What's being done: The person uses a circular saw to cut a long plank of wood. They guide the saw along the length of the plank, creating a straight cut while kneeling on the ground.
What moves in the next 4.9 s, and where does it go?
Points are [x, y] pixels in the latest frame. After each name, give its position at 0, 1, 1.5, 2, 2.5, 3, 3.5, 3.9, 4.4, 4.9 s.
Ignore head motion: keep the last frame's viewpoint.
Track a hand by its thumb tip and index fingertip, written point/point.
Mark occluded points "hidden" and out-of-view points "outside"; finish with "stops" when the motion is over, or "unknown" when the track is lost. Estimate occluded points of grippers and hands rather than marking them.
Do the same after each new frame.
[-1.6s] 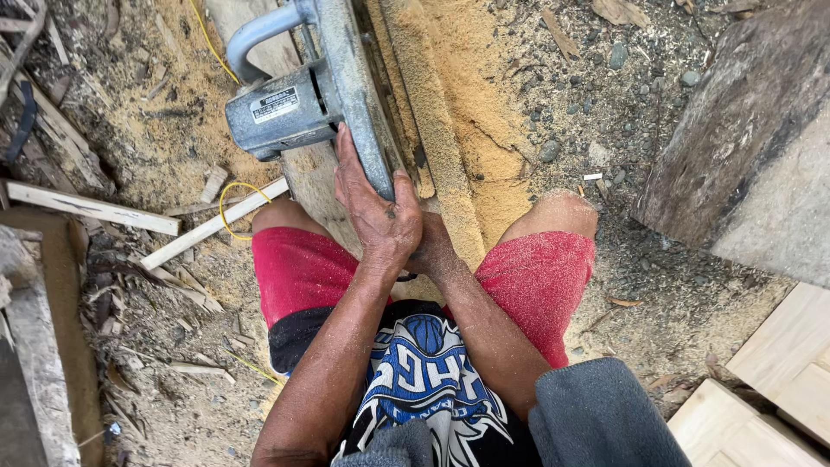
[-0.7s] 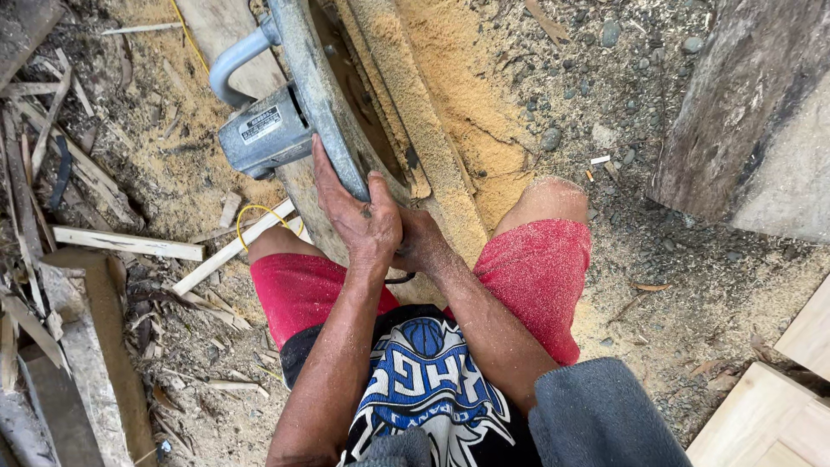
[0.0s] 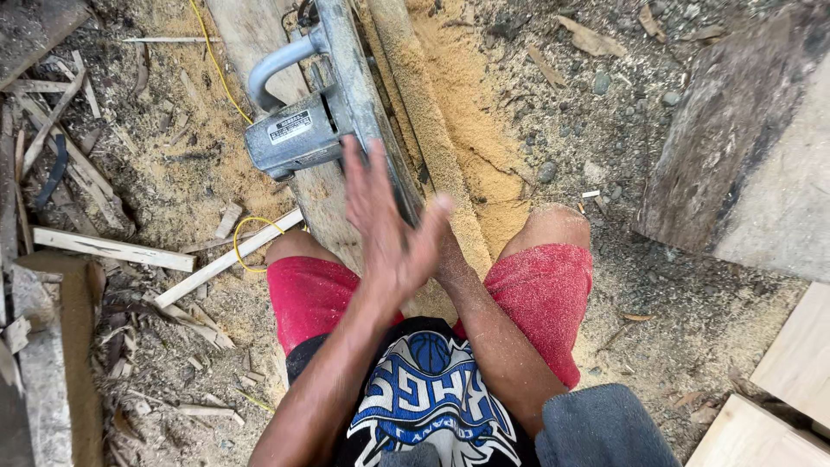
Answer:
gray circular saw: [342, 106] [334, 102] [354, 84] [355, 75] [350, 68] [347, 63] [351, 59] [350, 56] [344, 52] [343, 45]
left hand: [445, 205]/[370, 142] [457, 167]/[432, 133] [435, 158]/[427, 149] [432, 148]/[424, 139] [432, 143]/[423, 133] [430, 136]/[420, 128] [430, 131]/[420, 124] [429, 130]/[419, 122] [429, 126]/[417, 119] [429, 123]/[418, 112]
right hand: [395, 241]/[402, 215] [389, 229]/[402, 203] [385, 254]/[392, 224] [390, 253]/[390, 219] [386, 244]/[391, 214] [384, 240]/[387, 213] [381, 236]/[387, 210] [381, 232]/[387, 206] [381, 235]/[385, 210] [378, 224]/[388, 196]

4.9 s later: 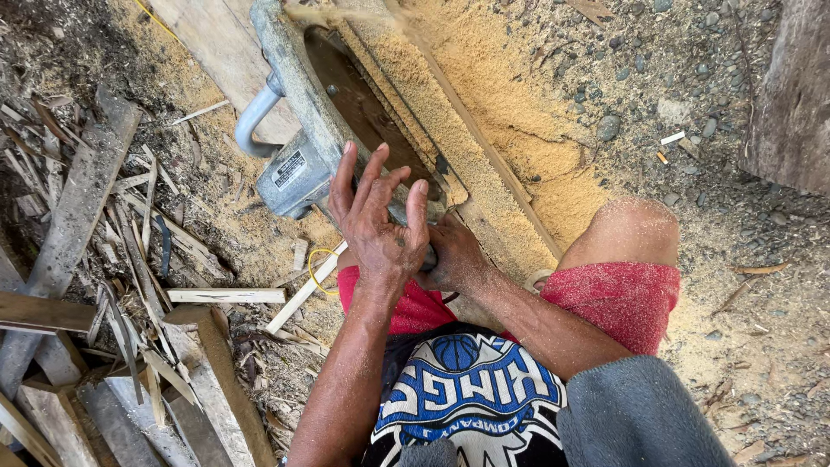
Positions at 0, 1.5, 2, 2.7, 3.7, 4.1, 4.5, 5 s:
gray circular saw: [320, 122] [322, 126] [317, 113] [317, 109] [309, 101] [306, 96] [304, 94] [304, 90]
left hand: [422, 186]/[410, 175] [385, 184]/[307, 156] [375, 179]/[301, 140] [372, 177]/[295, 136] [360, 165]/[284, 125] [356, 158]/[282, 118] [353, 156]/[279, 115] [351, 154]/[277, 112]
right hand: [411, 270]/[413, 241] [402, 262]/[415, 227] [400, 259]/[407, 218] [395, 253]/[412, 216] [394, 240]/[404, 214] [395, 239]/[402, 207] [394, 233]/[399, 206] [393, 231]/[398, 203]

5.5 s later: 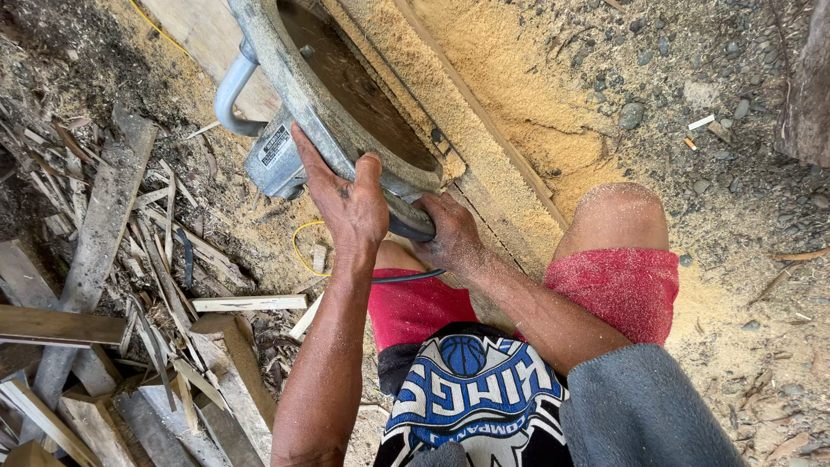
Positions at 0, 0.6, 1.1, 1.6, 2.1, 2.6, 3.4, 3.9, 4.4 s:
gray circular saw: [315, 101] [311, 96] [305, 93] [301, 86] [296, 82] [294, 84] [284, 72] [286, 70] [278, 59]
left hand: [367, 161]/[292, 121] [363, 155]/[285, 116] [358, 151]/[282, 112] [353, 146]/[278, 106] [350, 141]/[272, 102] [353, 139]/[273, 100] [341, 124]/[257, 85] [337, 127]/[254, 84] [333, 120]/[254, 84]
right hand: [410, 237]/[415, 207] [407, 230]/[412, 205] [403, 226]/[409, 201] [401, 222]/[405, 196] [399, 224]/[402, 198] [399, 219]/[400, 194] [389, 212]/[390, 182] [389, 209]/[385, 176] [381, 204]/[386, 171]

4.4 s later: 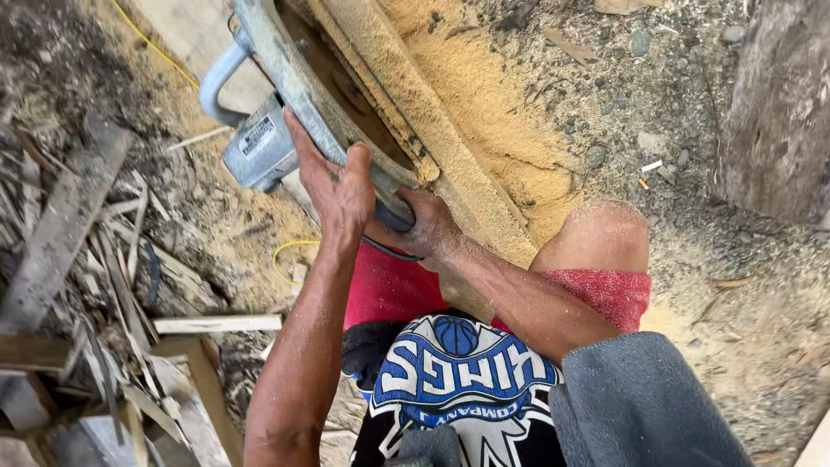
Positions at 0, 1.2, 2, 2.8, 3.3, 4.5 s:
gray circular saw: [303, 93] [296, 86] [290, 80] [278, 72] stops
left hand: [357, 152]/[282, 115] [348, 139]/[273, 100] [224, 59]/[183, 25] [218, 32]/[203, 14] [224, 42]/[216, 42] [223, 38]/[211, 44]
right hand: [385, 228]/[390, 198] [385, 230]/[385, 194] [373, 212]/[379, 184] [367, 223]/[377, 184] [372, 215]/[371, 180] [369, 207]/[376, 178]

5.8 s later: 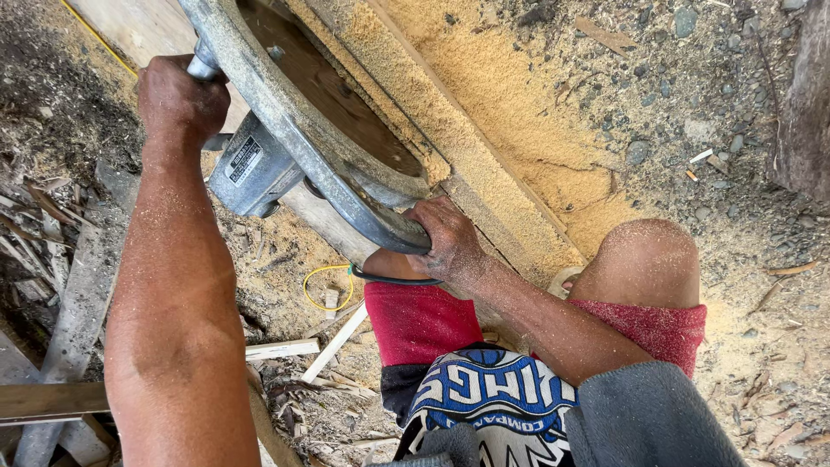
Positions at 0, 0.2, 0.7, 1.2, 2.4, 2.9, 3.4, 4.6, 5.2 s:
gray circular saw: [285, 112] [283, 111] [281, 109] [278, 105] [267, 97] [263, 94] [261, 92] [255, 86] [255, 85]
left hand: [222, 77]/[214, 79] [220, 78]/[212, 77] [216, 70]/[209, 72] [211, 70]/[204, 69] [201, 57]/[190, 49] [196, 51]/[187, 46] [199, 47]/[188, 45] [187, 51]/[175, 43] [188, 43]/[174, 41]
right hand: [411, 254]/[410, 215] [410, 253]/[409, 214] [405, 248]/[407, 211] [400, 246]/[402, 207] [394, 232]/[392, 201] [390, 234]/[389, 200] [386, 227]/[385, 196] [385, 226]/[383, 190] [380, 225]/[382, 190]

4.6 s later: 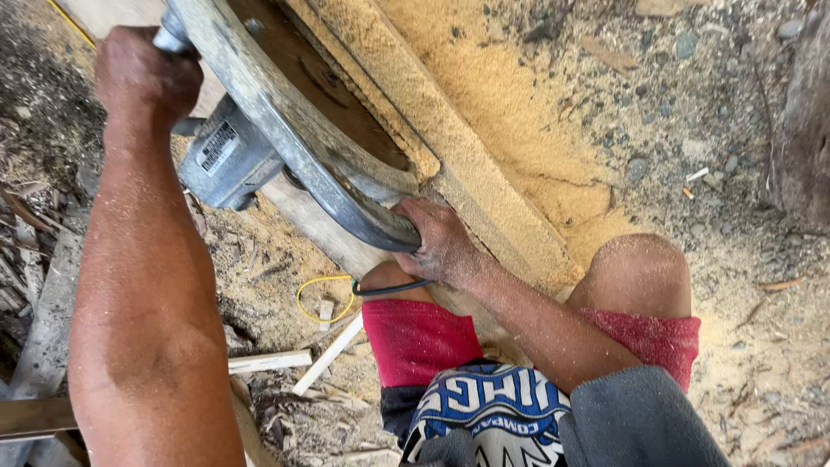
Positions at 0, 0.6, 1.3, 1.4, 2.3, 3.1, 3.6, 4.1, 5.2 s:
gray circular saw: [265, 99] [265, 98] [260, 98] [260, 95] [267, 83] [254, 82] [243, 72] [245, 64] [223, 52]
left hand: [190, 59]/[177, 50] [192, 51]/[176, 47] [189, 49]/[176, 30] [187, 49]/[177, 30] [170, 25]/[163, 35] [362, 156]/[279, 141] [348, 147]/[263, 124] [344, 138]/[264, 123] [336, 127]/[246, 102]
right hand: [397, 247]/[397, 210] [392, 246]/[395, 210] [394, 246]/[392, 205] [395, 246]/[392, 206] [388, 216]/[396, 167] [376, 233]/[370, 182] [367, 230]/[366, 186] [370, 231]/[374, 192] [361, 222]/[364, 184]

